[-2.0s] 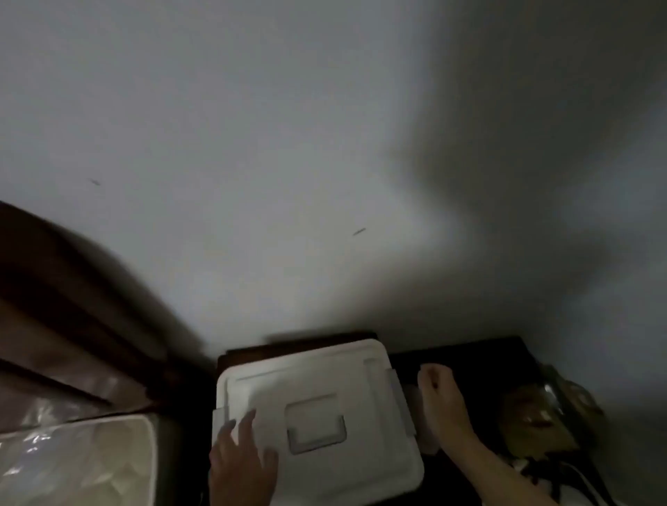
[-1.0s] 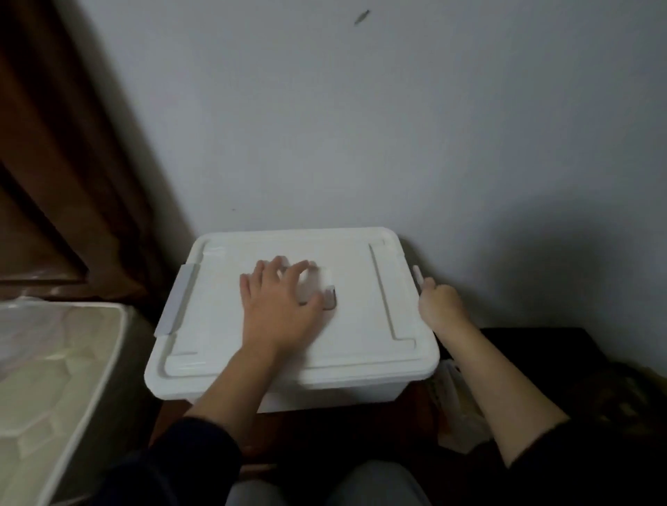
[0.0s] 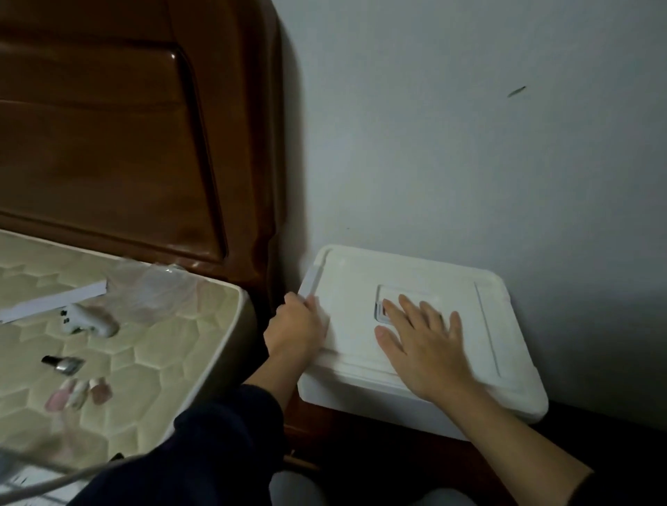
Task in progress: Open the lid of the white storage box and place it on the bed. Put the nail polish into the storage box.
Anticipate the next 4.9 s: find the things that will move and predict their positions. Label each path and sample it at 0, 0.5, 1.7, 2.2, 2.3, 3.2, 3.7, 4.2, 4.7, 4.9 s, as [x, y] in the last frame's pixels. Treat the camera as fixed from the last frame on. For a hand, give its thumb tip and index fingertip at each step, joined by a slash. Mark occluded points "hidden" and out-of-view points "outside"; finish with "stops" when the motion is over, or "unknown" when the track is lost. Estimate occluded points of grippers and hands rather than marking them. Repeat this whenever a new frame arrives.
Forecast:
white storage box lid: [412, 321] [412, 321] [407, 319] [419, 279] [408, 269] outside outside outside outside outside
left hand: [310, 295]/[299, 307] [293, 302]/[283, 303] [354, 319]/[323, 309] [337, 276]/[298, 265] [304, 264]/[256, 257] outside unknown
right hand: [382, 329]/[388, 300] [382, 328]/[389, 301] [482, 331]/[518, 335] [504, 300]/[556, 293] [498, 294]/[545, 282] outside outside outside outside [86, 435]/[70, 428]

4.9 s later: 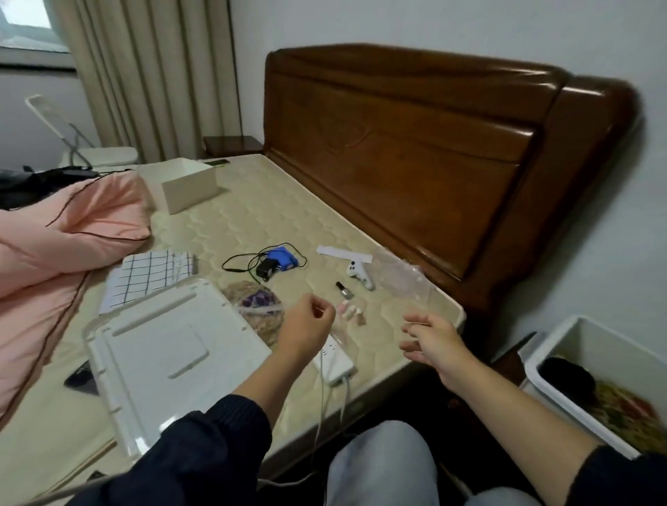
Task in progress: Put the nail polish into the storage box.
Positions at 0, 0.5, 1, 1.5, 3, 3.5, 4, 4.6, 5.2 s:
mauve nail polish bottle: [360, 317] [360, 317] [385, 326] [407, 323] outside outside outside stops
pale white nail polish bottle: [350, 312] [350, 312] [350, 307] [349, 302] outside outside outside outside outside
left hand: [330, 308]/[330, 311] [349, 314]/[347, 296] [355, 311]/[352, 303] [366, 317]/[365, 309] outside outside outside outside outside
right hand: [408, 328]/[402, 320] [360, 329]/[359, 325] [386, 329]/[385, 328] [401, 324]/[405, 315] outside outside outside outside outside

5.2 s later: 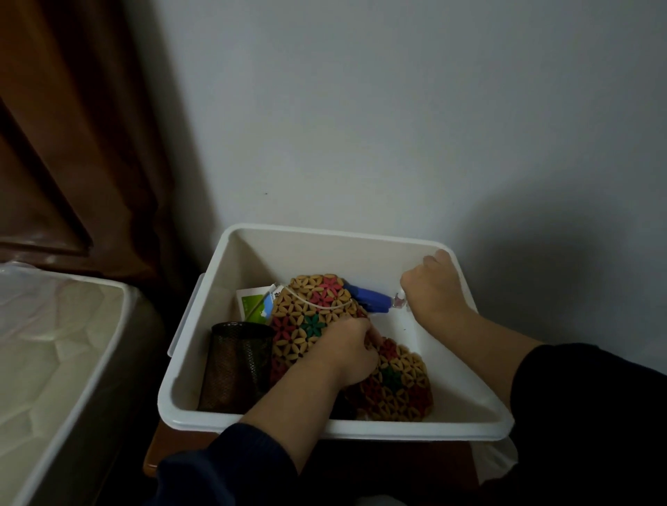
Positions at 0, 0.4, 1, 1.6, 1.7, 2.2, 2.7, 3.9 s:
left hand: [369, 346]/[379, 338] [369, 348]/[379, 340] [365, 350]/[378, 342] [365, 352]/[379, 341] [364, 350]/[379, 342] [296, 252]/[280, 314] unknown
right hand: [416, 296]/[417, 293] [414, 293]/[414, 292] [404, 317]/[399, 313] [400, 313]/[393, 299] [400, 311]/[393, 297] [425, 213]/[436, 244] outside outside

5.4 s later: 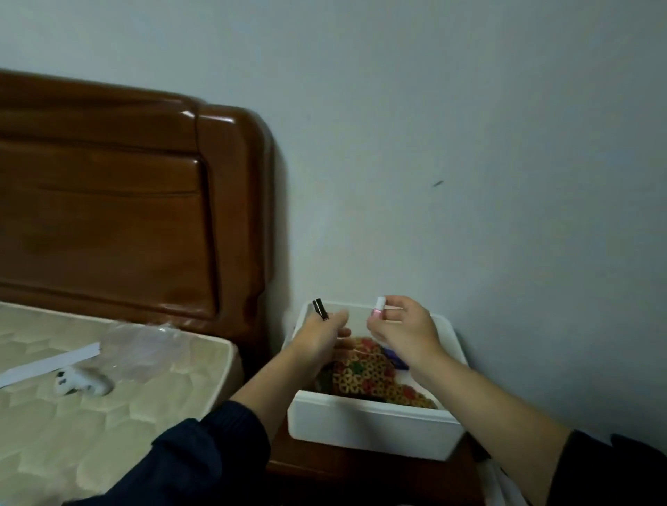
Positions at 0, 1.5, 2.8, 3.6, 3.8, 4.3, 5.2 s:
pink nail polish bottle: [378, 310] [380, 355] [398, 372] [395, 361] [399, 357] [420, 363] [418, 362]
silver nail polish bottle with black cap: [322, 312] [399, 337] [427, 365] hidden hidden hidden [426, 362]
left hand: [347, 317]/[345, 325] [379, 357]/[374, 346] [400, 377]/[397, 376] [397, 359]/[389, 351] [395, 369]/[392, 359] [387, 381]/[396, 374] [387, 379]/[395, 376]
right hand: [370, 314]/[377, 302] [412, 325]/[410, 320] [431, 354]/[433, 350] [394, 360]/[394, 356] [397, 360]/[402, 355] [420, 362]/[424, 354] [425, 357]/[425, 353]

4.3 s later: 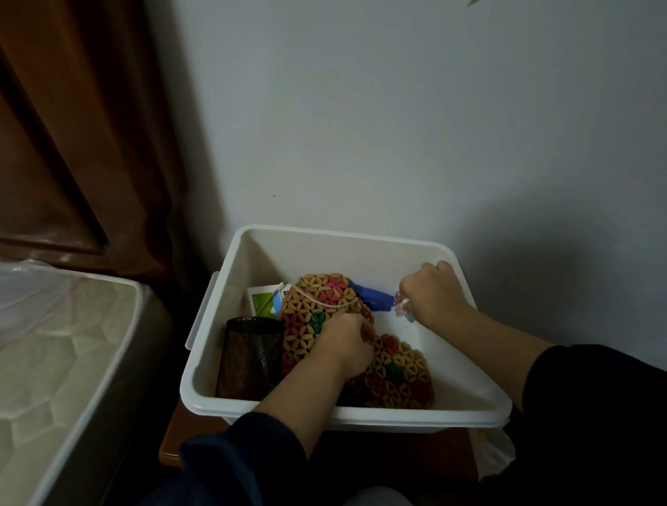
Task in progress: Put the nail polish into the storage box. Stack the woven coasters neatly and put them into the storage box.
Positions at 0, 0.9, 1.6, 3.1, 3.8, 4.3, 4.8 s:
woven flower-pattern coaster: [394, 373] [394, 373] [367, 365] [320, 319] [319, 316] [311, 313] [333, 339]
woven flower-pattern coaster: hidden hidden hidden [395, 375] [375, 359] [425, 340] [349, 346]
left hand: [360, 340]/[372, 328] [361, 338]/[371, 330] [334, 336]/[326, 353] [297, 313]/[297, 304] [297, 309]/[297, 304] [287, 306]/[295, 306] [290, 299]/[326, 294]
right hand: [404, 305]/[410, 294] [412, 299]/[413, 294] [372, 383]/[372, 334] [387, 329]/[381, 321] [376, 376]/[389, 352] [415, 297]/[417, 303] [366, 290]/[352, 293]

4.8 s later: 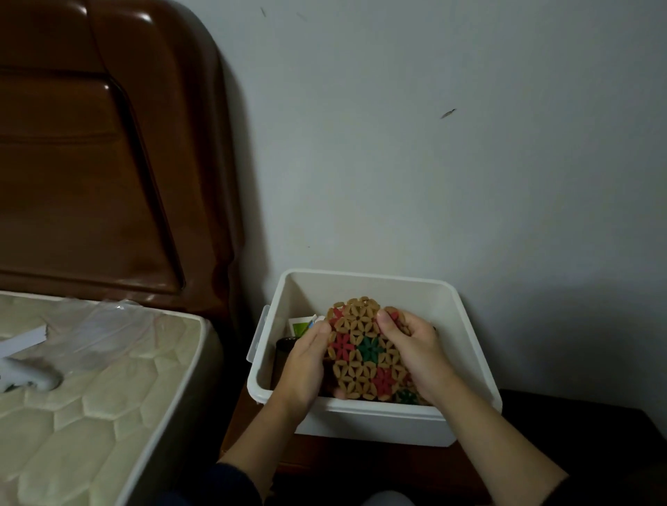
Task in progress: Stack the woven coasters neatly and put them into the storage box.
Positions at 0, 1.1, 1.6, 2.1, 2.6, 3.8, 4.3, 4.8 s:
woven flower-pattern coaster: [356, 344] [355, 332] [350, 324] [354, 329] [353, 332] stops
woven flower-pattern coaster: [368, 349] [358, 334] [353, 325] [357, 331] [356, 333] stops
left hand: [325, 318]/[351, 315] [338, 332]/[339, 316] [335, 331]/[333, 314] [347, 347]/[340, 316] [342, 335]/[338, 318] stops
right hand: [379, 311]/[370, 315] [383, 308]/[383, 290] [377, 314]/[381, 291] [377, 316]/[384, 293] [381, 308]/[382, 293] [409, 343]/[403, 343] [400, 395]/[417, 367] [401, 394]/[419, 372]

